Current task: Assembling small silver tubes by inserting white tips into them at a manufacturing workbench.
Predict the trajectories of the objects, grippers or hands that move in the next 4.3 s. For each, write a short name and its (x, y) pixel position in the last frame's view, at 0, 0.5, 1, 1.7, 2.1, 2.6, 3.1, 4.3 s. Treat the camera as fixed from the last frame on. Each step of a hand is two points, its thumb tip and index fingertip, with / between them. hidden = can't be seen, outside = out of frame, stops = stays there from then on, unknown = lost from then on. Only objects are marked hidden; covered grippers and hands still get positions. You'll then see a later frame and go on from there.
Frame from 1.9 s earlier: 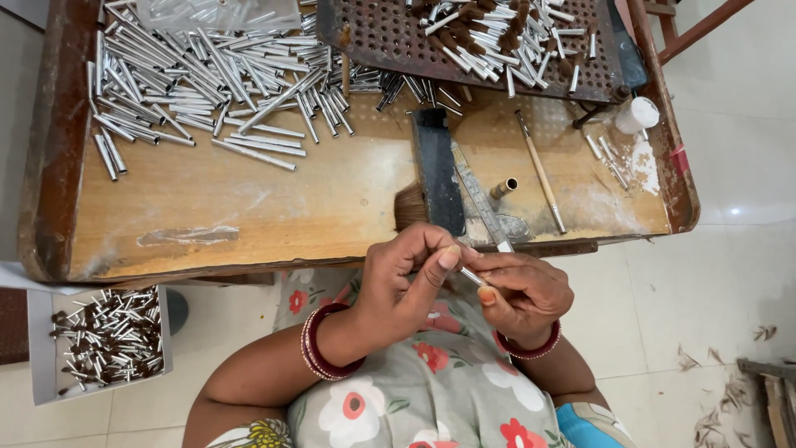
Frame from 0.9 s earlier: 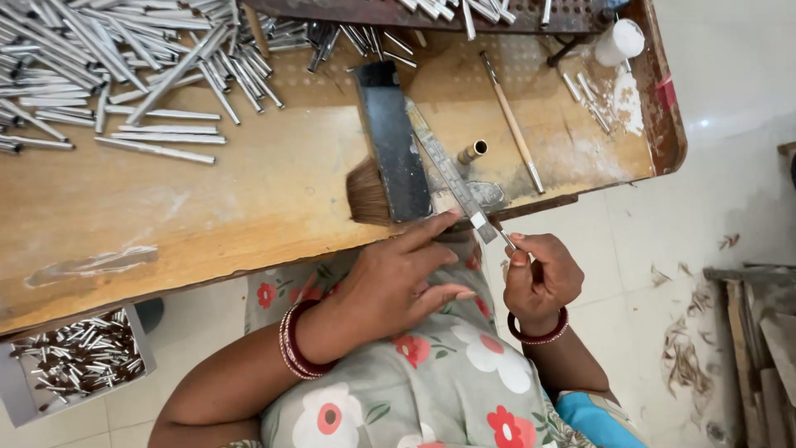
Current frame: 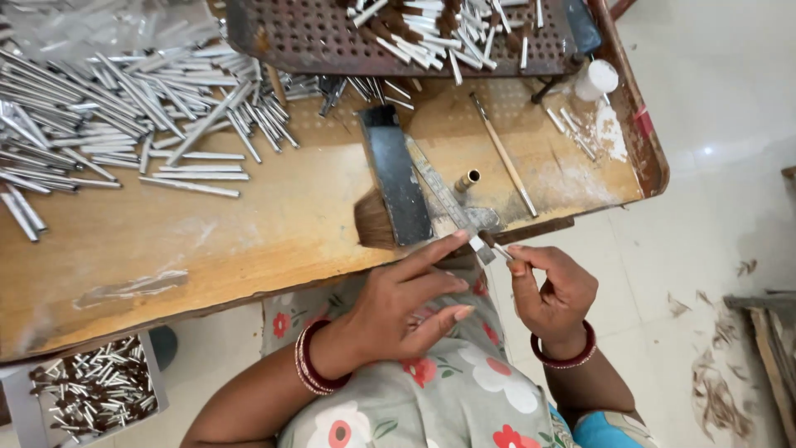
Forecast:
small brass cylinder: (466, 180) (466, 180) (466, 180) (466, 180) (466, 180) (466, 180) hidden (485, 186)
tuft of brown bristles: hidden hidden hidden hidden (425, 246) (435, 257) (483, 185) hidden
left hand: (462, 315)/(456, 288) (373, 244)/(353, 199) (368, 251)/(347, 177) (369, 240)/(361, 225) (390, 260)/(380, 242) (428, 266)/(424, 270) (475, 202)/(487, 129) (333, 210)/(326, 215)
right hand: (517, 255)/(516, 246) (462, 141)/(460, 120) (393, 254)/(398, 239) (384, 225)/(390, 220) (435, 254)/(449, 234) (445, 263)/(450, 253) (496, 178)/(493, 179) (463, 192)/(478, 182)

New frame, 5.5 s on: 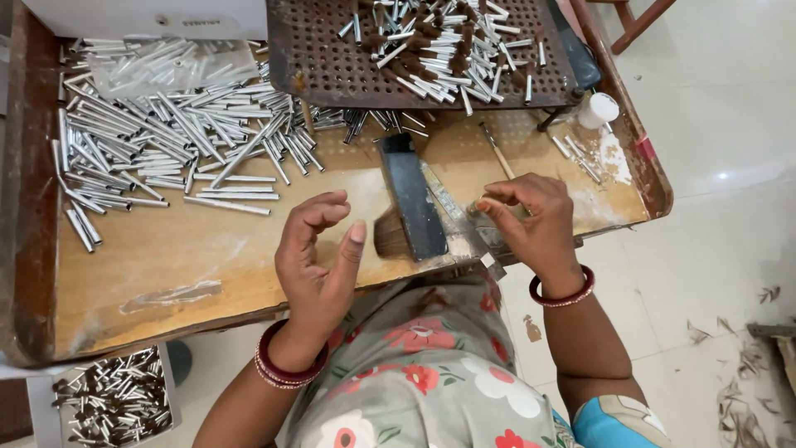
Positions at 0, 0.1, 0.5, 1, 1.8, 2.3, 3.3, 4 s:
small brass cylinder: (479, 207) (474, 213) (457, 205) stops
tuft of brown bristles: hidden hidden (488, 222) (468, 256) (491, 227) (486, 227) (486, 235) (458, 263)
left hand: (355, 226)/(338, 213) (370, 233)/(353, 218) (431, 245)/(417, 205) (450, 251)/(448, 263) (234, 151)/(247, 140) (259, 123)/(257, 123) (273, 147)/(269, 137) (422, 268)/(430, 254)
right hand: (478, 204)/(492, 193) (477, 204)/(484, 201) (515, 218)/(507, 215) (483, 273)/(479, 232) (502, 228)/(507, 219) (491, 231)/(500, 221) (492, 235)/(497, 229) (470, 260)/(466, 254)

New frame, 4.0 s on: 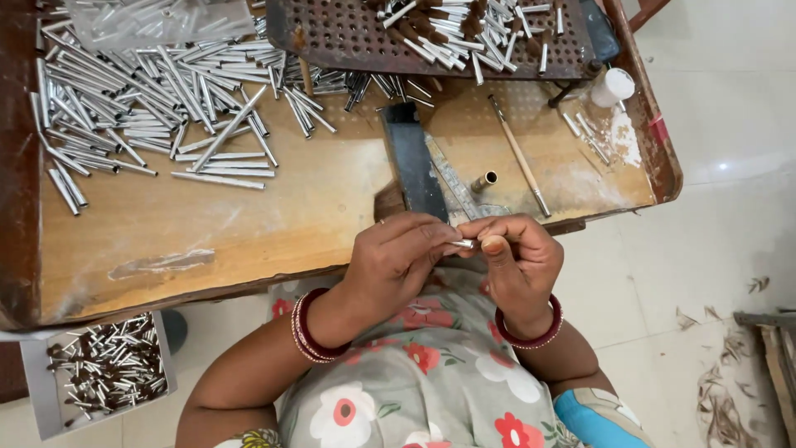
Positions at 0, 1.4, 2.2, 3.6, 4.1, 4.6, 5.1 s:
short silver tube: (460, 244) (462, 257) (378, 203) (461, 275) (461, 266) (521, 253) (508, 260)
wooden-handled metal-tipped rod: (520, 156) (520, 156) (488, 224) (554, 147) stops
tuft of brown bristles: (478, 244) hidden hidden hidden hidden hidden (501, 249)
left hand: (440, 247)/(451, 233) (456, 265)/(457, 249) (379, 212)/(383, 200) (432, 262)/(442, 259) (454, 281)/(455, 270) (475, 293)/(467, 266) (468, 295)/(452, 282)
right hand: (491, 241)/(485, 235) (475, 317)/(483, 235) (508, 223)/(516, 216) (467, 288)/(473, 269) (458, 280)/(466, 269) (522, 260)/(531, 253) (521, 271)/(515, 260)

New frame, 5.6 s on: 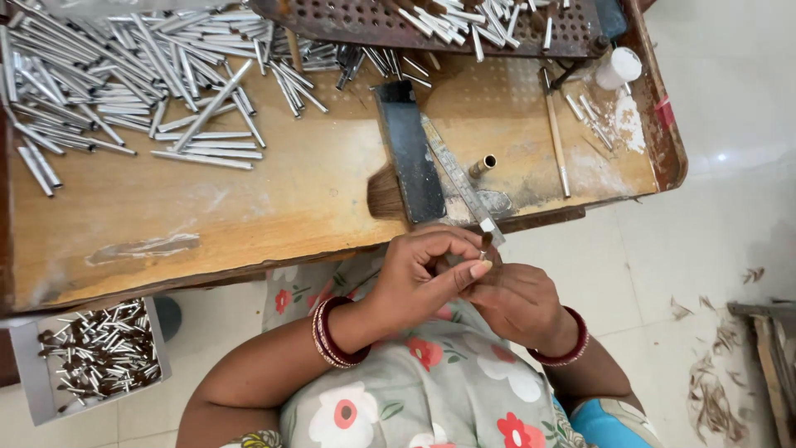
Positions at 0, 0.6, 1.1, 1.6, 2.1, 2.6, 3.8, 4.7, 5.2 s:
small brass cylinder: (483, 165) (483, 165) (483, 165) (483, 165) (483, 165) (483, 165) hidden (505, 177) (503, 176)
tuft of brown bristles: hidden hidden hidden hidden (441, 196) (460, 247) (498, 187) hidden hidden
left hand: (479, 273)/(479, 270) (390, 225)/(376, 177) (402, 233)/(379, 163) (381, 232)/(377, 203) (386, 229)/(378, 209) (442, 246)/(433, 252) (476, 194)/(495, 132) (396, 192)/(377, 186) (373, 195)/(359, 193)
right hand: (473, 289)/(470, 290) (475, 87)/(495, 47) (427, 222)/(435, 208) (393, 214)/(396, 206) (446, 196)/(453, 189) (443, 260)/(451, 229) (507, 175)/(505, 174) (475, 183)/(493, 167) (484, 181)/(502, 174)

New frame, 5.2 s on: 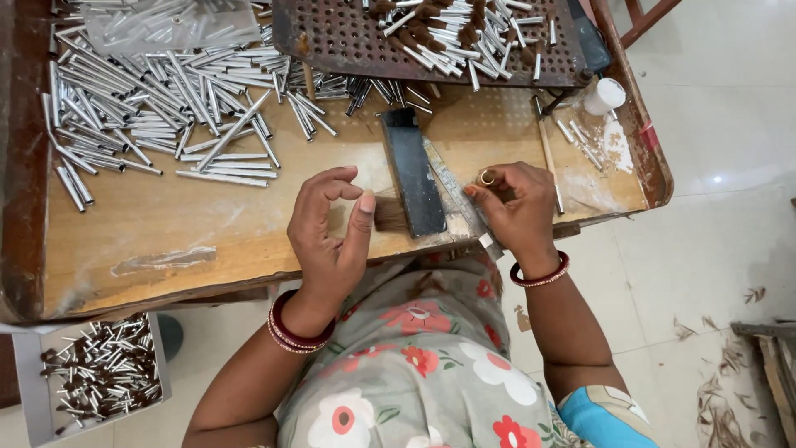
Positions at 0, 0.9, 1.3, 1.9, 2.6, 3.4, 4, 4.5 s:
small brass cylinder: (486, 180) (477, 182) (471, 176) stops
tuft of brown bristles: hidden hidden (492, 198) (479, 241) (456, 247) (490, 214) (491, 208) (490, 205)
left hand: (368, 199)/(356, 198) (367, 206)/(352, 202) (413, 220)/(401, 198) (460, 237)/(455, 245) (437, 242)/(437, 247) (283, 100)/(296, 89) (240, 96)/(244, 96) (279, 88)/(281, 94)
right hand: (471, 188)/(487, 181) (483, 170)/(490, 163) (513, 193)/(507, 190) (481, 254)/(478, 229) (445, 262)/(450, 228) (502, 214)/(506, 201) stops

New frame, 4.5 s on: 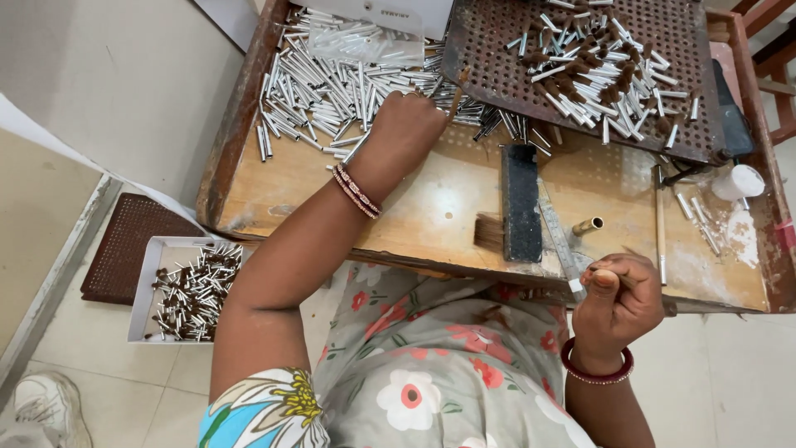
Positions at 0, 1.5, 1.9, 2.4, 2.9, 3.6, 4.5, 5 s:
short silver tube: hidden (565, 260) (564, 325) (550, 299) (543, 301) (544, 295) (490, 248) (489, 239)
wooden-handled metal-tipped rod: (660, 225) (660, 225) (660, 225) (660, 225) (660, 225) (660, 225) (645, 244) (555, 285)
tuft of brown bristles: (593, 270) hidden hidden (564, 303) (553, 304) hidden hidden hidden
left hand: (429, 126)/(428, 131) (559, 270)/(559, 263) (551, 329)/(559, 320) (528, 300)/(541, 287) (529, 302)/(538, 287) (536, 302)/(535, 285) (491, 251)/(491, 245) (489, 243)/(492, 240)
right hand: (603, 275)/(604, 270) (603, 232)/(592, 248) (596, 302)/(594, 295) (577, 305)/(568, 298) (551, 309)/(565, 299) (555, 362)/(575, 277) (639, 267)/(649, 268) (563, 303)/(576, 301)

